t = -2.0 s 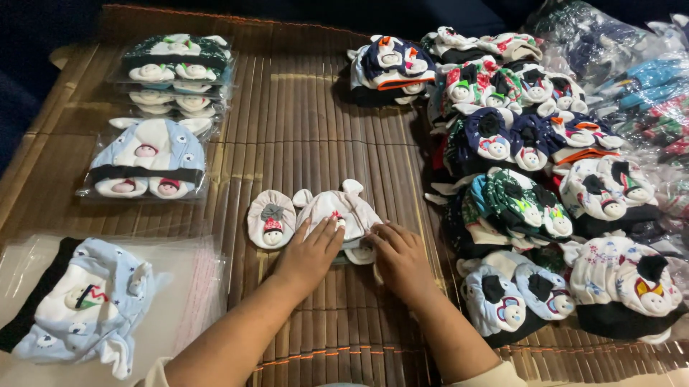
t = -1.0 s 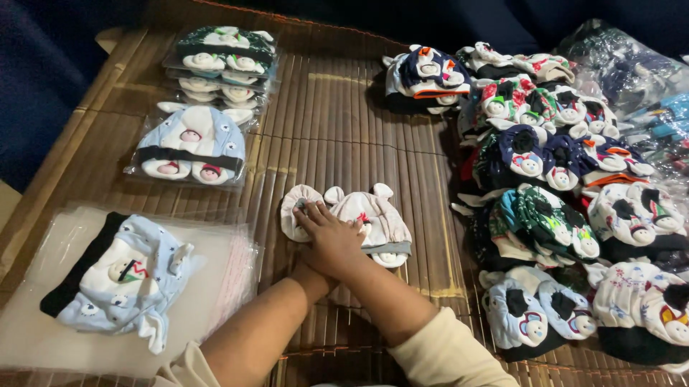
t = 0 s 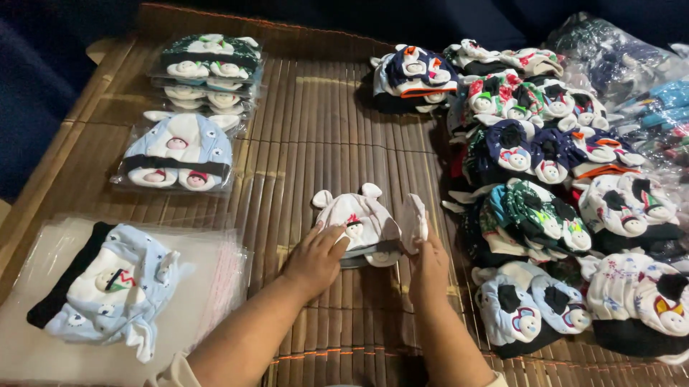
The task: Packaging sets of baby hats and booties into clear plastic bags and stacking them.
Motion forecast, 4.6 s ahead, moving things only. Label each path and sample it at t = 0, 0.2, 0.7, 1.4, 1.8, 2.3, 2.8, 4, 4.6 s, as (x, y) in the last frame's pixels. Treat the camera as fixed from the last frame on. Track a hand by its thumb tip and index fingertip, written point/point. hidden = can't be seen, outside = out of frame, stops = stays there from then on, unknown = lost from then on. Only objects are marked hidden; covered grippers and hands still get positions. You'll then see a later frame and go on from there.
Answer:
pale pink baby bootie: (415, 224) (382, 224) (340, 243) (335, 258) (332, 258) (329, 257) (334, 264) stops
left hand: (339, 255)/(350, 237) (341, 255)/(341, 248) (326, 232)/(326, 226) (331, 237)/(335, 231) (332, 236)/(336, 231) (320, 250)/(336, 236) (325, 252)/(337, 229) (314, 260)/(329, 232) (212, 297)/(192, 260)
right hand: (414, 240)/(421, 216) (385, 263)/(384, 229) (338, 277)/(331, 251) (335, 259)/(337, 242) (329, 265)/(336, 253) (334, 266)/(340, 257) (337, 271)/(332, 252) (345, 269)/(349, 239) (301, 271)/(304, 240)

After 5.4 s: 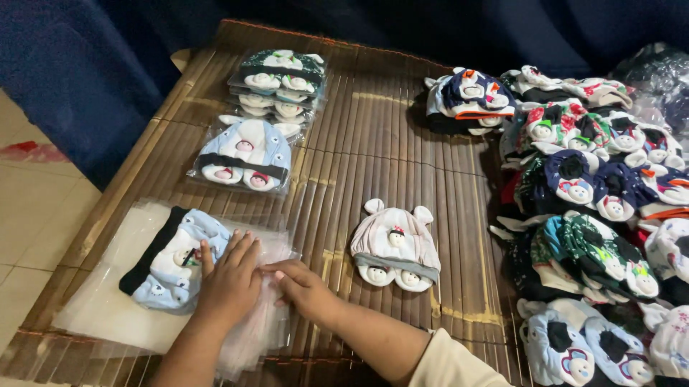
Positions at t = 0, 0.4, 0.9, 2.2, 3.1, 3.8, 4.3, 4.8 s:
pale pink baby hat with ears: (396, 239) (396, 239) (396, 239) (416, 251) (434, 256) (433, 253) (473, 240) (478, 244)
pale pink baby bootie: (377, 273) (377, 273) (377, 273) (410, 293) hidden hidden hidden hidden
clear plastic bag: (250, 296) (257, 298) (335, 293) (332, 270) (340, 263) (335, 240) (346, 212) (361, 202)
left hand: (257, 271)/(255, 241) (254, 266)/(250, 238) (256, 270)/(251, 236) (347, 303)/(358, 251) (391, 301)/(383, 258) (377, 286)/(379, 252) (386, 272)/(398, 241) (394, 279)/(393, 249)
right hand: (278, 277)/(263, 270) (303, 263)/(288, 265) (383, 246)/(372, 245) (445, 263)/(453, 247) (454, 263)/(462, 243) (432, 300)/(424, 270) (476, 278)/(469, 247) (468, 279)/(468, 259)

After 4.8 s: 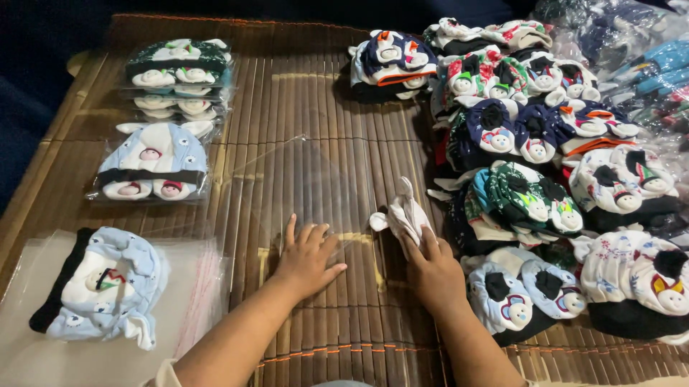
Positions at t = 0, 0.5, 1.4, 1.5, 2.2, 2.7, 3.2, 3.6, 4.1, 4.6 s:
pale pink baby hat with ears: (408, 218) (409, 219) (358, 268) (353, 271) (351, 274) (364, 267) (358, 246) (344, 254) (356, 242) (346, 233)
clear plastic bag: (296, 197) (299, 190) (305, 195) (307, 195) (308, 195) (314, 197) (312, 198) (305, 191) (331, 210) (346, 226)
left hand: (342, 267)/(336, 238) (317, 239)/(320, 227) (315, 243)/(317, 241) (317, 242)/(316, 241) (322, 246)/(322, 235) (322, 243)/(323, 233) (322, 246)/(326, 228) (318, 242)/(325, 223) (340, 259)/(349, 237) (379, 283)/(387, 262)
right hand: (408, 253)/(404, 234) (415, 259)/(409, 231) (388, 308)/(366, 267) (385, 311)/(363, 270) (388, 314)/(363, 270) (391, 295)/(374, 256) (379, 283)/(383, 243) (368, 288)/(366, 255) (376, 283)/(383, 250) (375, 270)/(378, 244)

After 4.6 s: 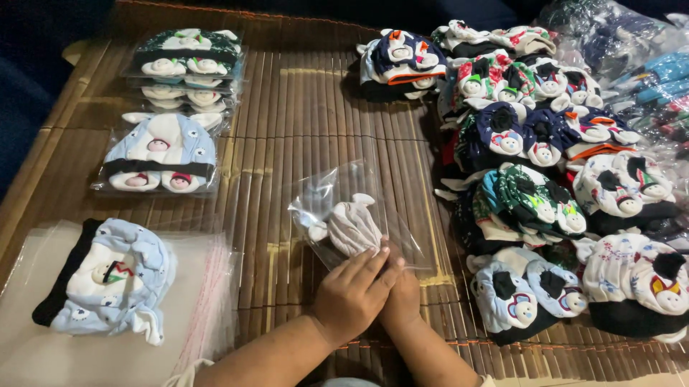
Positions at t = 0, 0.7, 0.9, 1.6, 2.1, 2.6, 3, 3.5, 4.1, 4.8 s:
pale pink baby hat with ears: (353, 228) (356, 228) (352, 226) (339, 203) stops
clear plastic bag: (355, 220) (358, 225) (356, 225) (352, 220) (350, 220) (351, 228) (348, 223) (342, 238) (341, 243) (335, 243)
left hand: (389, 277)/(398, 256) (386, 279)/(389, 251) (383, 280)/(391, 254) (387, 278)/(393, 255) (386, 286)/(393, 262) (315, 258)/(297, 225) (312, 250)/(289, 222) (293, 235)/(286, 210) (338, 222)/(330, 186) (339, 224)/(332, 189)
right hand: (381, 265)/(384, 240) (372, 289)/(368, 261) (363, 280)/(357, 249) (329, 250)/(330, 220) (335, 251)/(331, 227) (427, 299)/(410, 290) (402, 241)/(403, 237) (405, 269)/(409, 267) (343, 215)/(343, 187) (339, 224)/(341, 193)

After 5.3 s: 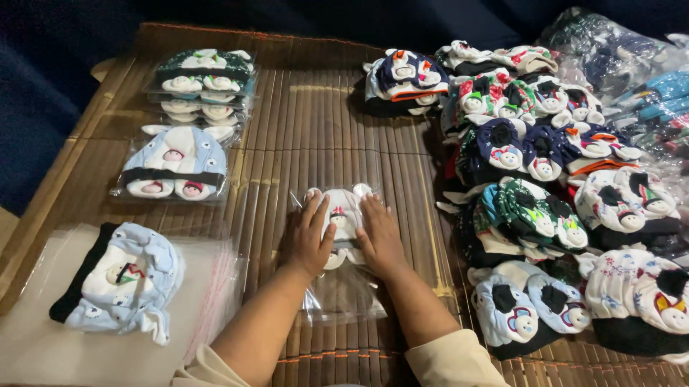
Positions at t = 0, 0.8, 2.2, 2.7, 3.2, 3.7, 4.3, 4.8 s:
clear plastic bag: (340, 253) (344, 259) (340, 247) (343, 244) (348, 228) stops
left hand: (334, 229)/(330, 199) (297, 269)/(290, 275) (292, 272)/(292, 269) (293, 269)/(293, 268) (298, 264)/(296, 263) (302, 272)/(299, 269) (300, 267)/(299, 265) (298, 264)/(295, 262)
right hand: (358, 232)/(362, 201) (390, 270)/(392, 266) (394, 267)/(394, 264) (400, 268)/(401, 266) (403, 272)/(403, 266) (389, 274)/(391, 269) (392, 265)/(399, 267) (394, 266)/(401, 267)

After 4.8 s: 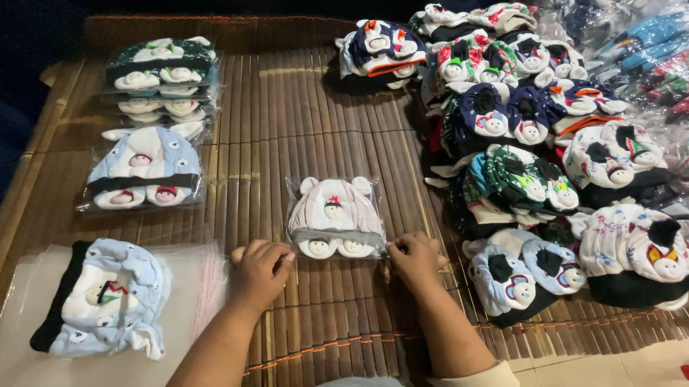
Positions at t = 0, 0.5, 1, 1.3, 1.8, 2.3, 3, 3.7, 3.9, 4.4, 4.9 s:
left hand: (292, 257)/(289, 254) (286, 257)/(278, 255) (294, 210)/(287, 218) (285, 207)/(282, 212) (339, 214)/(331, 182) (339, 213)/(331, 185) (338, 212)/(330, 187) (334, 211)/(329, 188) (336, 212)/(329, 188) (335, 211)/(320, 186) (278, 206)/(285, 198)
right hand: (389, 246)/(396, 246) (387, 246)/(395, 245) (355, 210)/(358, 191) (350, 214)/(354, 191) (339, 223)/(339, 189) (339, 221)/(338, 188) (339, 217)/(338, 190) (338, 218)/(339, 192) (337, 218)/(339, 192) (337, 217)/(336, 192) (334, 260)/(331, 211)

